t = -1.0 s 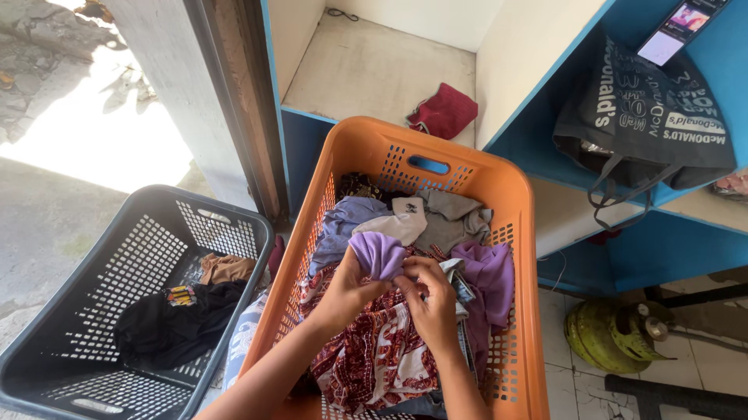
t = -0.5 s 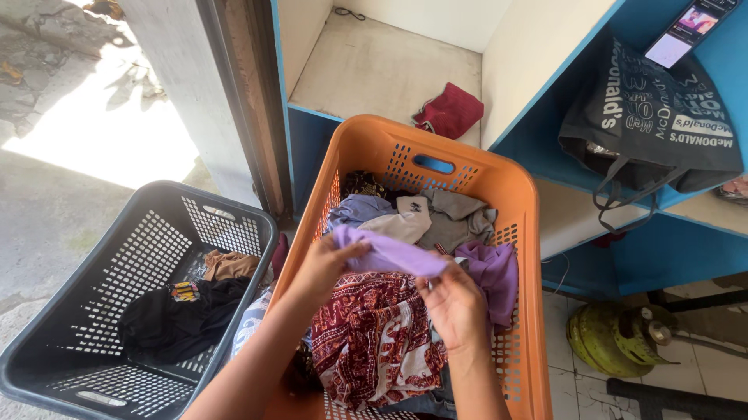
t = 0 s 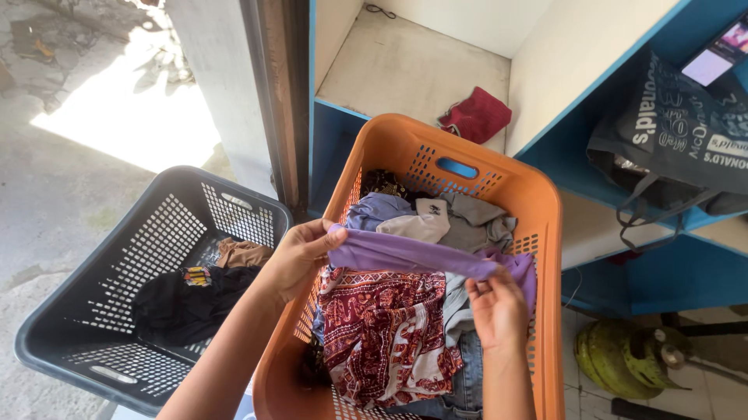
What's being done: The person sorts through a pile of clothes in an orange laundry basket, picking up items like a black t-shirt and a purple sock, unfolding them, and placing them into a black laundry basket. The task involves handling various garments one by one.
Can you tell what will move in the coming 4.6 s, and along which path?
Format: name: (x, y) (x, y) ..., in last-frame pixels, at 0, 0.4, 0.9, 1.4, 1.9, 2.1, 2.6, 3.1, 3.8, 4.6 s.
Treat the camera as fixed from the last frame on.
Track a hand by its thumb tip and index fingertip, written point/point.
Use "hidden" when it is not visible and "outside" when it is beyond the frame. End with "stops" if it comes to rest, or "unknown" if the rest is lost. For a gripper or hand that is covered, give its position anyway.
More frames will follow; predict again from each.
light purple sock: (411, 253) (390, 298) (274, 183) (244, 239) stops
white sock with black logo: (420, 224) (420, 224) (420, 224) (418, 217) (454, 232) (408, 277) (410, 254) (391, 284) (425, 251) (424, 273)
left hand: (347, 234)/(346, 238) (404, 305)/(406, 291) (260, 180)/(264, 166) (328, 268)/(325, 233) (404, 274)/(396, 255) (404, 259)/(391, 255) (408, 269)/(408, 268) (389, 248)/(385, 247) (410, 244)/(406, 227) (411, 277)/(410, 249)
right hand: (493, 271)/(488, 264) (413, 277)/(401, 280) (448, 266)/(447, 266) (376, 233)/(387, 224) (502, 228)/(516, 207) (429, 275)/(448, 255) (411, 284)/(421, 275) (465, 250)/(459, 253) (454, 258)/(448, 256) (437, 277)/(441, 264)

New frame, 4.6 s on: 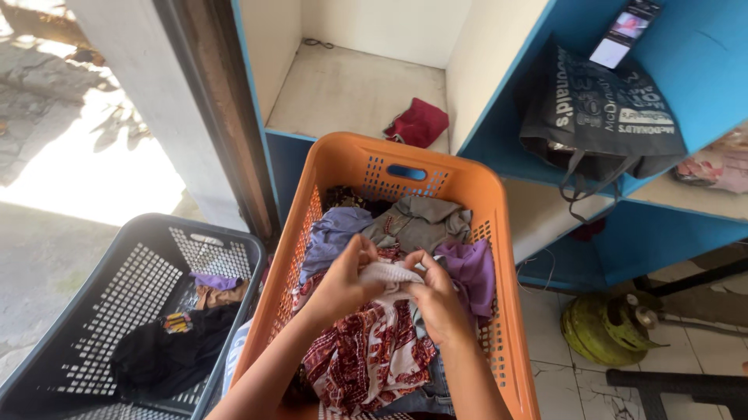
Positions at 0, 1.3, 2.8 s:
left hand: (379, 284)/(374, 257) (359, 275)/(360, 242) (368, 275)/(379, 270)
right hand: (405, 281)/(407, 267) (382, 281)/(375, 265) (389, 293)/(386, 285)

